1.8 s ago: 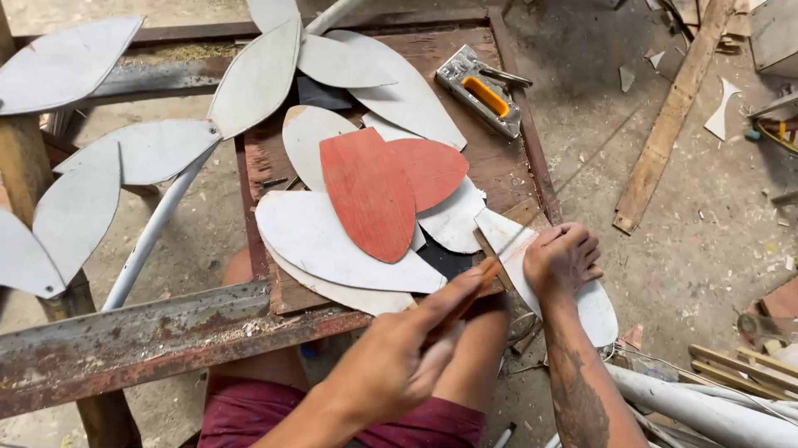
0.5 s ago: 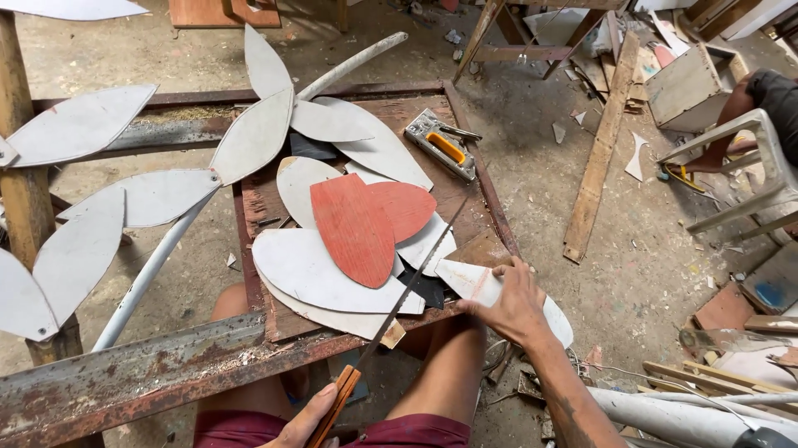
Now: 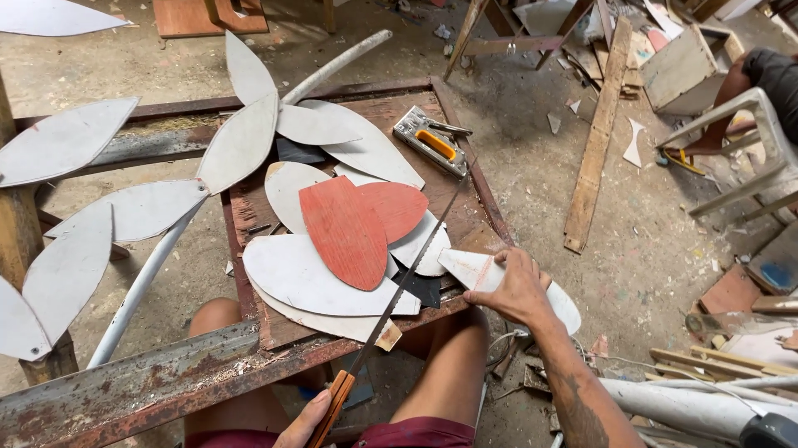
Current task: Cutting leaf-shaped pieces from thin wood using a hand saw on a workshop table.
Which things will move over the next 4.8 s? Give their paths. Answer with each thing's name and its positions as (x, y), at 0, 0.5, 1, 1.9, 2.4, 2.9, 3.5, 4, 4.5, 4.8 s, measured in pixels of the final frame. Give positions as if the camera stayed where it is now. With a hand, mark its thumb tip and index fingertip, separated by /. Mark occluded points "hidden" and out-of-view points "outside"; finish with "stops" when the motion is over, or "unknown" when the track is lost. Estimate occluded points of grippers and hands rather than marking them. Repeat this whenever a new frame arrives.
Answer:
hand saw with orange handle: hidden (418, 312) (447, 279) (461, 284) (457, 285) (468, 294) (483, 268) (468, 287) (493, 255) (497, 253)
white leaf-shaped wood piece: (511, 287) (518, 277) stops
right hand: (464, 294)/(497, 264) (474, 287)/(503, 257) (467, 276)/(507, 239) (494, 251)/(521, 233) (503, 244)/(521, 251) (514, 254)/(518, 244) (511, 248)/(522, 243) (507, 253)/(525, 247) (515, 260)/(521, 248) (513, 260)/(528, 242)

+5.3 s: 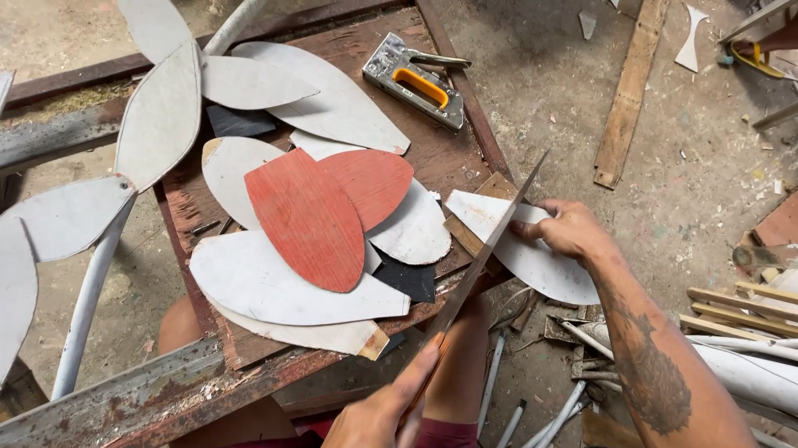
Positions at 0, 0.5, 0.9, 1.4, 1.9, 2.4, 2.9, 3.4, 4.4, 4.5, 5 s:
hand saw with orange handle: (470, 276) (475, 270) (481, 260) (474, 278) (473, 272) (467, 285) (514, 219) (511, 209) (514, 202) (512, 202) (477, 255)
white leaf-shaped wood piece: (526, 246) (529, 240) (529, 241) (527, 251) (530, 239) (531, 243) (529, 241) (522, 226) (540, 230) stops
left hand: (416, 406)/(433, 340) (426, 384)/(450, 321) (432, 374)/(451, 314) (432, 379)/(447, 321) (420, 398)/(443, 326) (420, 395)/(436, 333) (465, 315)/(484, 255) (468, 302)/(490, 243) (471, 299)/(488, 242) (474, 299)/(489, 241) (425, 366)/(448, 307)
right hand: (529, 235)/(535, 204) (530, 231)/(541, 203) (533, 232)/(543, 201) (535, 236)/(538, 201) (530, 232)/(540, 203) (538, 234)/(535, 202) (517, 216)/(538, 198) (527, 213)/(534, 197) (533, 203)/(542, 188) (543, 208)/(547, 183) (539, 198)/(539, 196)

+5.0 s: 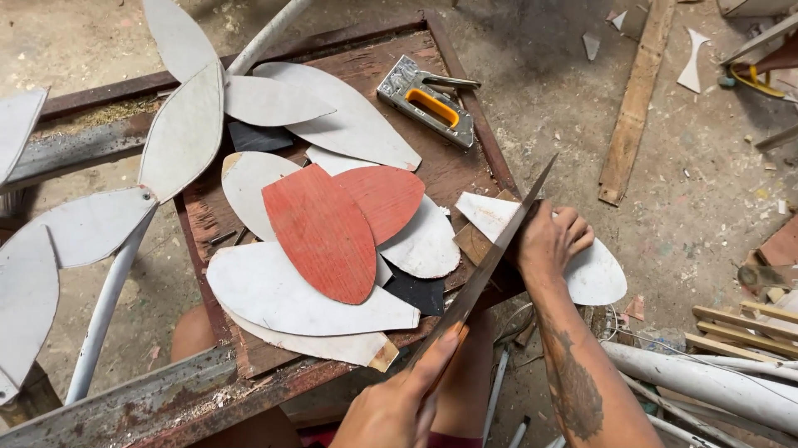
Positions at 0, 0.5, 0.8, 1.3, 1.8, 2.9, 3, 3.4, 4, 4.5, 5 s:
hand saw with orange handle: (484, 274) (476, 273) (485, 263) (520, 211) (532, 201) (501, 240) (485, 277) (539, 192) (519, 223) (502, 245) (526, 198)
left hand: (433, 384)/(455, 325) (434, 381)/(451, 323) (450, 372)/(461, 310) (483, 314)/(501, 255) (490, 310)/(513, 249) (465, 342)/(486, 281) (441, 372)/(463, 315) (503, 289)/(528, 226) (477, 331)/(497, 268) (465, 344)/(485, 279) (500, 280)/(511, 211)
right hand: (542, 216)/(542, 214) (545, 216)/(543, 210) (546, 218)/(543, 213) (537, 211)/(541, 212) (540, 211)/(546, 208) (539, 205)/(546, 204) (547, 210)/(545, 210) (534, 217)/(542, 197) (540, 218)/(546, 208) (546, 211)/(547, 210) (532, 213)/(536, 215)

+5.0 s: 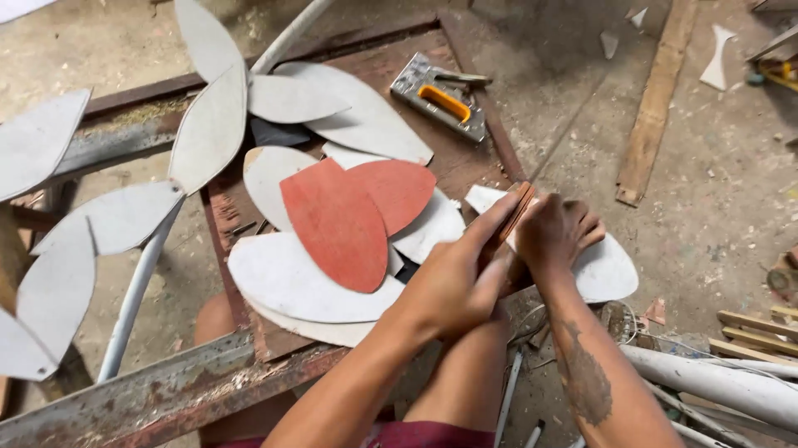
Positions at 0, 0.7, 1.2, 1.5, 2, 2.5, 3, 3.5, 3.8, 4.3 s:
hand saw with orange handle: (534, 178) (495, 240) (484, 256) (486, 249) (477, 259) (479, 252) (520, 193) (513, 200) (496, 226) (506, 206)
left hand: (506, 258)/(518, 191) (447, 368)/(447, 312) (437, 376)/(452, 324) (444, 360)/(454, 306) (432, 366)/(446, 316) (429, 366)/(444, 318) (480, 302)/(500, 240) (470, 317)/(487, 258) (454, 349)/(473, 292) (472, 306)/(487, 245)
right hand: (544, 203)/(548, 206) (553, 200)/(552, 201) stops

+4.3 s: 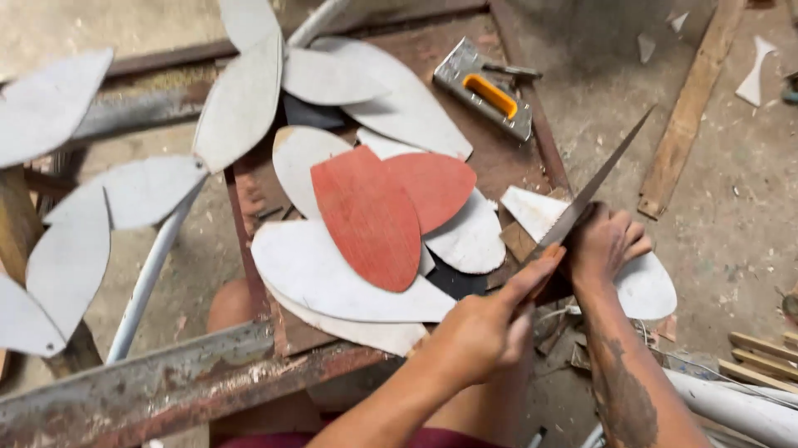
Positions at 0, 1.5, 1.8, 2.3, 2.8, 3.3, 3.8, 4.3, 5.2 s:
hand saw with orange handle: (571, 214) (589, 194) (577, 185) (555, 206) (569, 193) (561, 210) (545, 234) (522, 244) (597, 180)
white leaf-shaped wood piece: (594, 251) (595, 239) (587, 231) (583, 232) (585, 234) (588, 235) (585, 237) (585, 227) (584, 235)
left hand: (522, 319)/(546, 255) (540, 292)/(570, 229) (533, 276)/(556, 221) (509, 311)/(530, 254) (517, 300)/(552, 232) (502, 317)/(536, 255) (501, 336)/(517, 272) (476, 355)/(499, 288) (541, 274)/(571, 218)
right hand: (601, 203)/(598, 209) (595, 203)/(598, 206) (584, 189)/(590, 198) (595, 204)/(589, 202) (593, 198)/(591, 198) (596, 200)/(593, 196) (596, 197)/(591, 199) (593, 197)/(589, 203) (585, 198)/(585, 200)

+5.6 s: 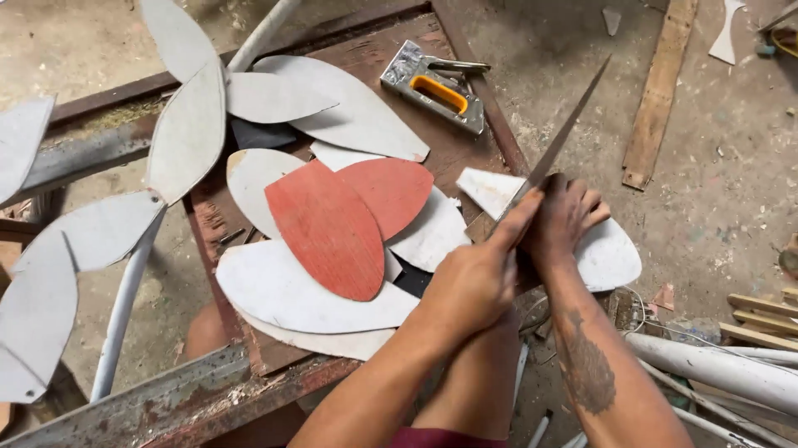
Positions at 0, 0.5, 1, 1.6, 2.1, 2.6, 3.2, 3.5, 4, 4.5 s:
hand saw with orange handle: (544, 164) (548, 145) (489, 226) (511, 200) (529, 177) (515, 196) (518, 192) (511, 198) (512, 194) (519, 192)
left hand: (498, 269)/(523, 208) (507, 246)/(532, 190) (448, 334)/(462, 276) (468, 300)/(489, 240) (490, 275)/(515, 211) (475, 306)/(493, 247) (481, 299)/(500, 234) (467, 314)/(490, 248) (478, 295)/(497, 233) (474, 292)/(502, 227)
right hand: (540, 192)/(547, 188) (536, 186)/(546, 190) (552, 183)/(548, 194) (550, 183)/(550, 187) (549, 184)/(546, 189) (552, 186)/(548, 192) (564, 177)/(564, 169) (555, 183)/(552, 186) stops

